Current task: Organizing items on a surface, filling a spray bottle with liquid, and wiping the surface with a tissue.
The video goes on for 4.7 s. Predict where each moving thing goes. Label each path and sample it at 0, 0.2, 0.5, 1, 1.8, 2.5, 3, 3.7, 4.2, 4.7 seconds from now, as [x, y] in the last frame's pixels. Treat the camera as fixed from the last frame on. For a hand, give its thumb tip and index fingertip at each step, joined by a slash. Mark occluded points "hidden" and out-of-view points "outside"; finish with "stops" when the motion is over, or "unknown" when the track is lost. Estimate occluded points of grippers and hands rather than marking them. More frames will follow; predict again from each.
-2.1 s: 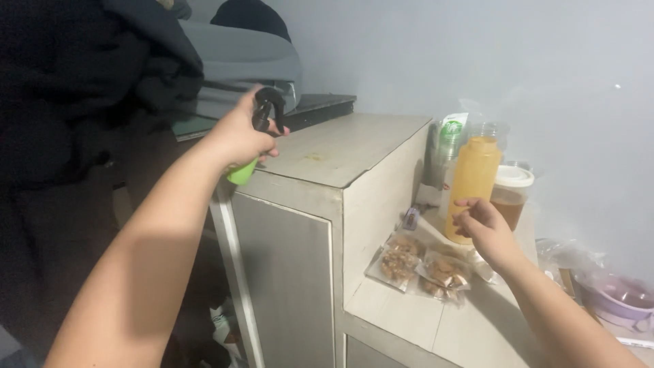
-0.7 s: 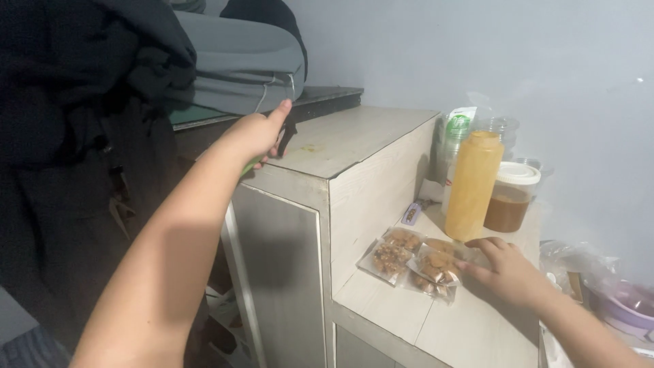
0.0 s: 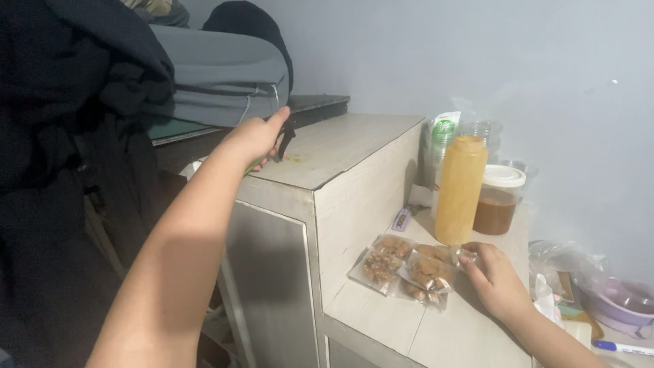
green spray bottle with black trigger: [268, 153] [270, 150] [284, 141] [282, 136] [265, 143] [281, 118] [264, 115] [272, 114] stops
crumpled white tissue: [466, 257] [466, 257] [466, 257] [459, 253] [432, 254] [327, 120] [325, 109] [293, 113] [288, 115] [298, 124]
left hand: [287, 109]/[276, 150] [285, 106]/[277, 147] [295, 109]/[279, 150] [291, 97]/[280, 142] [282, 92]/[274, 137] [288, 82]/[278, 128] [278, 65]/[283, 97] [261, 72]/[275, 89] [260, 70]/[274, 87] [265, 74]/[279, 89]
right hand: [465, 261]/[470, 249] [466, 261]/[471, 250] [466, 262]/[472, 253] [464, 265]/[471, 255] [462, 251]/[463, 245] [393, 135]/[378, 121] [344, 126]/[343, 115] [318, 137]/[311, 137] [322, 130]/[313, 124] [315, 136]/[309, 129]

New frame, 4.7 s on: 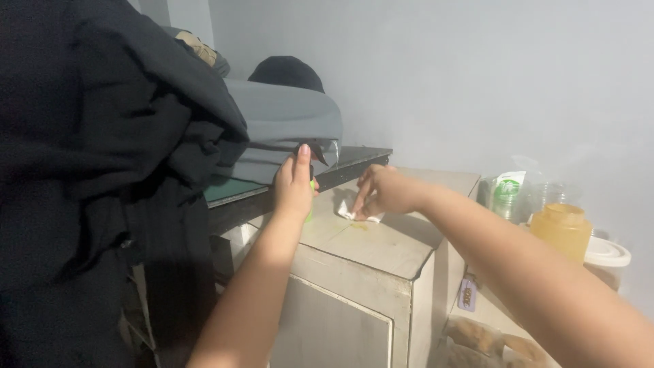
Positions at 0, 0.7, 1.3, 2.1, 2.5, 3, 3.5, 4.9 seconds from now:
green spray bottle with black trigger: [311, 190] [309, 192] [560, 254] outside outside [566, 240] [314, 199] [311, 199]
white tissue sheet: hidden hidden hidden outside outside outside [388, 198] [358, 242]
left hand: [304, 147]/[315, 160] [297, 150]/[322, 166] [578, 182]/[597, 210] outside [653, 294]/[638, 286] [595, 199]/[578, 171] [323, 157]/[330, 152] [314, 164]/[320, 160]
right hand: [364, 217]/[354, 207] [414, 160]/[389, 176] outside/[570, 253] outside outside [607, 226]/[597, 195] [416, 218]/[401, 205] [379, 246]/[366, 237]

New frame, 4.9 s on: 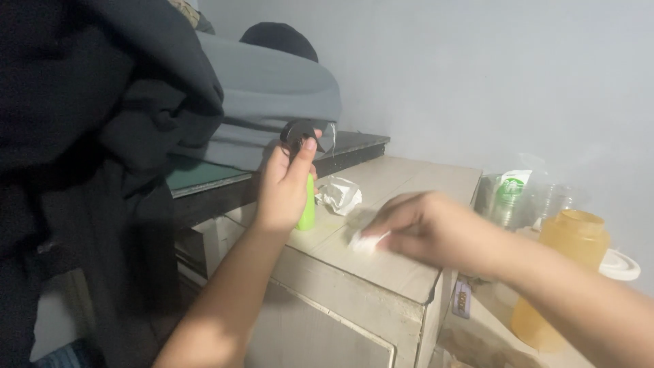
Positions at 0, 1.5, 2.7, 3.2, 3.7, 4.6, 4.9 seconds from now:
green spray bottle with black trigger: [307, 184] [312, 198] [329, 193] [350, 210] [346, 214] stops
white tissue sheet: [367, 241] [347, 235] [366, 236] [379, 252] [378, 237] [378, 230] [419, 244]
left hand: [313, 143]/[320, 139] [321, 159]/[322, 154] [335, 155]/[336, 146] [363, 163]/[355, 160] [355, 168]/[350, 165] [354, 169]/[352, 165] [360, 172]/[357, 166]
right hand: [386, 245]/[370, 233] [364, 230]/[352, 226] [384, 233]/[370, 230] [402, 242]/[383, 241] [404, 236]/[383, 236] [402, 230]/[381, 232] [414, 241]/[397, 234]

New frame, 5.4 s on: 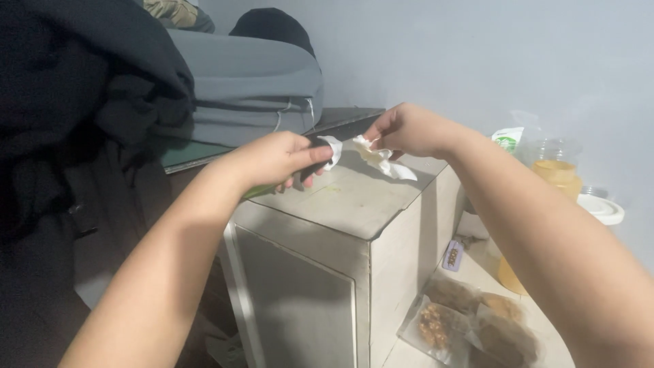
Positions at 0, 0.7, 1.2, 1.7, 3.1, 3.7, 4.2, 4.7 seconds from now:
green spray bottle with black trigger: [281, 181] [289, 178] [267, 153] [270, 146] [252, 140] stops
white tissue sheet: [380, 158] [356, 170] [335, 177] [312, 192] [329, 181] [336, 177] [330, 179] [325, 193]
left hand: [332, 149]/[319, 174] [321, 133]/[321, 158] [258, 114]/[269, 113] [278, 121]/[247, 89] [298, 131]/[301, 128] [291, 127]/[297, 129] [291, 129]/[299, 132] [292, 131]/[300, 133]
right hand: [374, 144]/[365, 142] [360, 170]/[350, 167] [346, 182]/[336, 183] [334, 183]/[323, 184] [332, 185]/[324, 187] [339, 164]/[328, 152] [336, 185]/[328, 186] [331, 190]/[321, 192]

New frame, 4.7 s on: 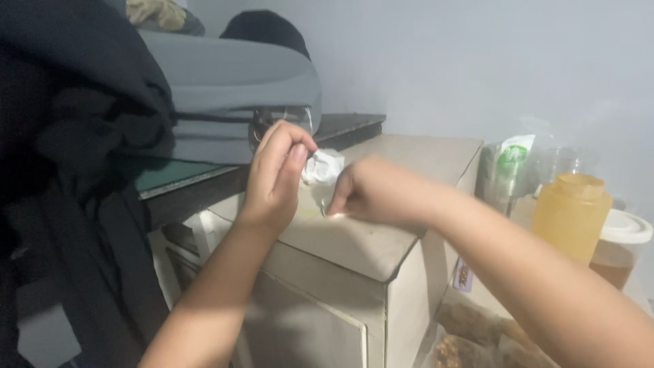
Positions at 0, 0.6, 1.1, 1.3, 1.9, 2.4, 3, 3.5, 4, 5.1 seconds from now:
white tissue sheet: [334, 215] [329, 207] [325, 200] [340, 219] [335, 210] [341, 232] [347, 226] [383, 221] hidden hidden
left hand: [299, 148]/[308, 149] [307, 152]/[313, 155] [310, 147]/[316, 156] [315, 152]/[318, 160] [304, 148]/[313, 157] [302, 144]/[312, 155] [299, 149]/[310, 158] [294, 143]/[307, 154] [287, 146]/[300, 157] [297, 148]/[310, 159]
right hand: [341, 211]/[330, 213] [336, 222]/[329, 224] [332, 203]/[326, 205] [336, 207]/[328, 208] [340, 206]/[327, 208] [340, 221]/[329, 225] [357, 221]/[346, 223] [394, 221]/[380, 219] [399, 189]/[390, 188] [365, 192]/[357, 191]

